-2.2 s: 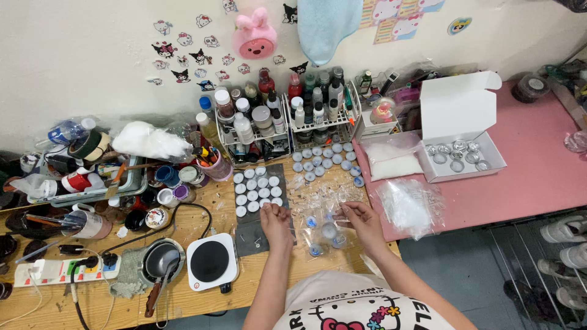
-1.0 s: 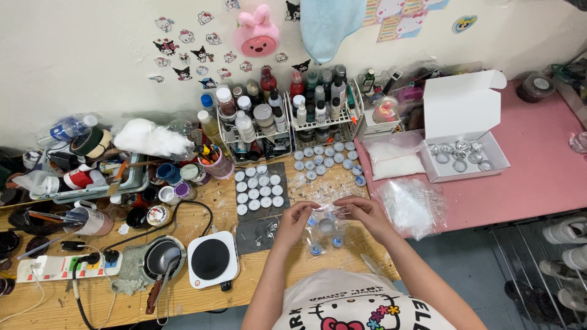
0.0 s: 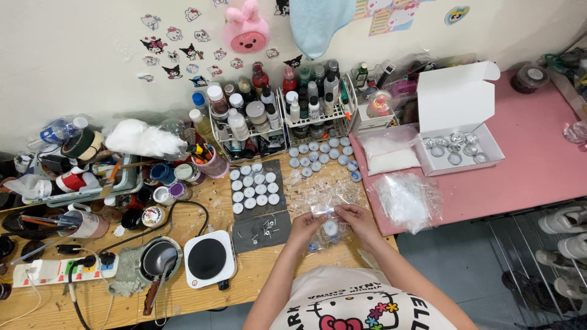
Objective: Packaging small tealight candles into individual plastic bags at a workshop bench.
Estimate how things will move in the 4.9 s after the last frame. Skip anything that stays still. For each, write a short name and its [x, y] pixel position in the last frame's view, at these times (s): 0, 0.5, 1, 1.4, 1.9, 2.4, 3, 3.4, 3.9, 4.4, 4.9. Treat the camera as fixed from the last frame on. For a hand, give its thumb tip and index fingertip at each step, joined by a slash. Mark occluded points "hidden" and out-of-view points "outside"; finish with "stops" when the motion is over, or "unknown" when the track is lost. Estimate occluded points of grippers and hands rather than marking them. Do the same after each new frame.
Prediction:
clear bag with a pale tealight candle: [329, 226] [349, 225] [357, 228] stops
small clear plastic bag: hidden hidden hidden [404, 195] [392, 207] [366, 212] [342, 225] [332, 230] [331, 232] [336, 239] [332, 235]
left hand: [325, 217]/[324, 219] [325, 226]/[328, 224] [341, 241]/[344, 239] [355, 239]/[358, 240] [381, 212]/[380, 206] [362, 208]/[364, 218] [339, 221]/[338, 218] [331, 221]/[330, 217] [328, 224]/[327, 218] [333, 230]/[334, 227] [339, 239]/[334, 228]
right hand: [339, 210]/[335, 208] [359, 223]/[356, 220] [366, 225]/[370, 218] [387, 213]/[397, 198] [391, 206]/[395, 203] [381, 207]/[390, 193] [351, 211]/[348, 208] [343, 216]/[338, 216] [341, 215]/[336, 214] [344, 211]/[336, 214] [341, 208]/[329, 209]

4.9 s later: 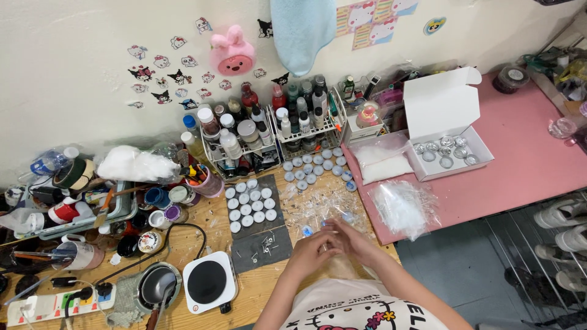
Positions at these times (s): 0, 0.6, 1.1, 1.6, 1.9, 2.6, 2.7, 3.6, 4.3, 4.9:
small clear plastic bag: [332, 249] [328, 246] [319, 240] [314, 243] [316, 237] [316, 247] [318, 248] [320, 255] [318, 249] [319, 237]
blue tealight candle: [350, 185] [350, 185] [350, 185] [347, 187] [322, 193] [313, 228] [316, 231] [320, 242] stops
left hand: [339, 253]/[334, 243] [322, 241]/[318, 238] [316, 237]/[311, 236] [312, 236]/[306, 235] [313, 236]/[309, 234] [317, 242]/[313, 235] [316, 243]/[314, 237] [316, 242]/[316, 238] [317, 238]/[314, 233] [314, 230]/[310, 223]
right hand: [339, 221]/[327, 223] [334, 224]/[328, 227] [348, 196]/[350, 182] [349, 197]/[354, 182] [326, 204]/[326, 187] [326, 236]/[307, 220] [326, 241]/[311, 223] [331, 250]/[318, 239] [329, 241]/[320, 231] [333, 222]/[328, 218]

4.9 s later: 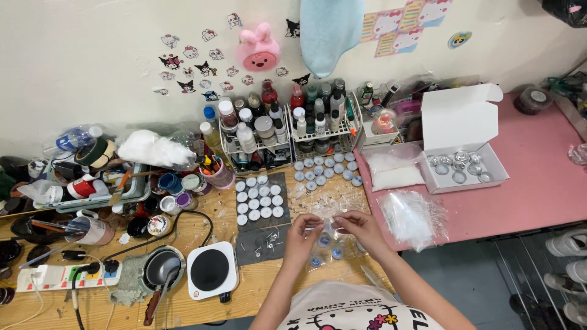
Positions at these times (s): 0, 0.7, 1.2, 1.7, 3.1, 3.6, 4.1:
small clear plastic bag: [326, 235] [331, 238] [332, 241] [330, 241] [335, 221] stops
blue tealight candle: [325, 240] [332, 243] [331, 239] [328, 239] [336, 232] [337, 233] [336, 226]
left hand: [322, 227]/[318, 220] [327, 228]/[327, 218] [331, 226]/[331, 221] [324, 220]/[322, 220] [316, 210]/[319, 205] [320, 213]/[323, 205] [318, 213]/[324, 209]
right hand: [341, 222]/[336, 217] [339, 224]/[334, 220] [335, 231]/[330, 224] [332, 231]/[328, 226] [350, 210]/[346, 204] [353, 208]/[347, 200] [358, 212]/[349, 209]

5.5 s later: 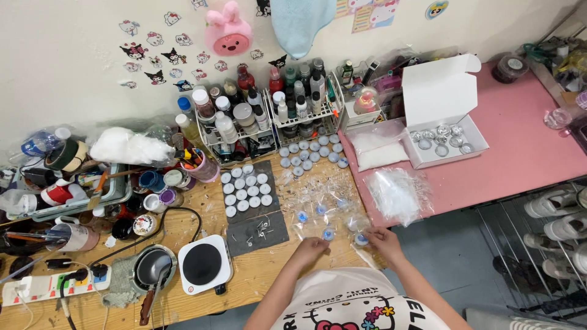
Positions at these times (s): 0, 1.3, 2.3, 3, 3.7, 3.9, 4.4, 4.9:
small clear plastic bag: hidden [394, 189] [381, 209] [337, 221] [323, 221] stops
left hand: [327, 244]/[327, 246] [319, 241]/[322, 255] [370, 203]/[376, 206] [328, 214]/[330, 209] [313, 216]/[315, 210] [311, 210]/[313, 205] [313, 207]/[314, 208] [318, 209]/[316, 205]
right hand: [366, 234]/[363, 231] [378, 209]/[390, 193] [394, 206]/[401, 197] [339, 213]/[336, 209] [327, 209]/[324, 209] [328, 208]/[323, 207] [329, 216]/[324, 214] [331, 209]/[329, 209]

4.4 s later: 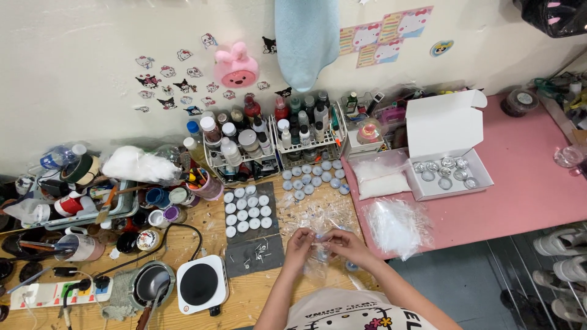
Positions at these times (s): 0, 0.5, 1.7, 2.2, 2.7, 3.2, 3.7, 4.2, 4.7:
small clear plastic bag: [318, 254] [321, 251] [329, 255] [324, 242] [324, 244] [323, 244] [323, 249] [323, 244] [316, 240]
left hand: [312, 234]/[313, 234] [316, 237]/[315, 232] [328, 245]/[329, 239] [314, 234]/[315, 231] [316, 232]/[315, 228] [319, 241]/[306, 237] [323, 248]/[321, 244] [312, 240]/[315, 237] [307, 237]/[308, 231]
right hand: [327, 245]/[323, 243] [330, 238]/[327, 237] [331, 234]/[326, 235] [339, 222]/[325, 227] [332, 231]/[328, 230] [329, 237]/[327, 226] [326, 238]/[323, 235] [324, 232]/[320, 225] [348, 198]/[346, 180]

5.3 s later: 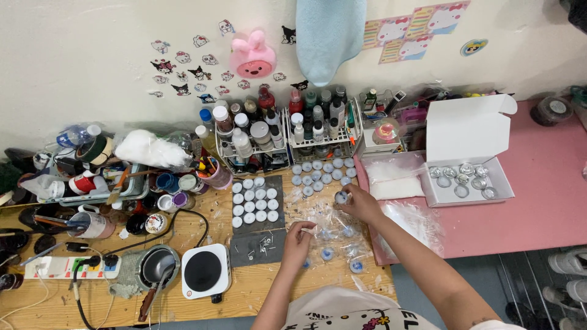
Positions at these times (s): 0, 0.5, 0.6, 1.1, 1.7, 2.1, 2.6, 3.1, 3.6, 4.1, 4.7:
blue tealight candle: [342, 197] [320, 228] [319, 231] [317, 238] [317, 240] [316, 237] [319, 237] [320, 234] [322, 239] [320, 253] [324, 245]
right hand: [342, 208]/[347, 191] [330, 234]/[316, 220] [329, 236]/[313, 223] [329, 241]/[309, 228] [332, 250]/[320, 232] [332, 238]/[330, 234] [332, 240]/[332, 235] [333, 232]/[330, 228] [327, 248]/[317, 228] [329, 241]/[330, 239] [337, 224]/[332, 220]

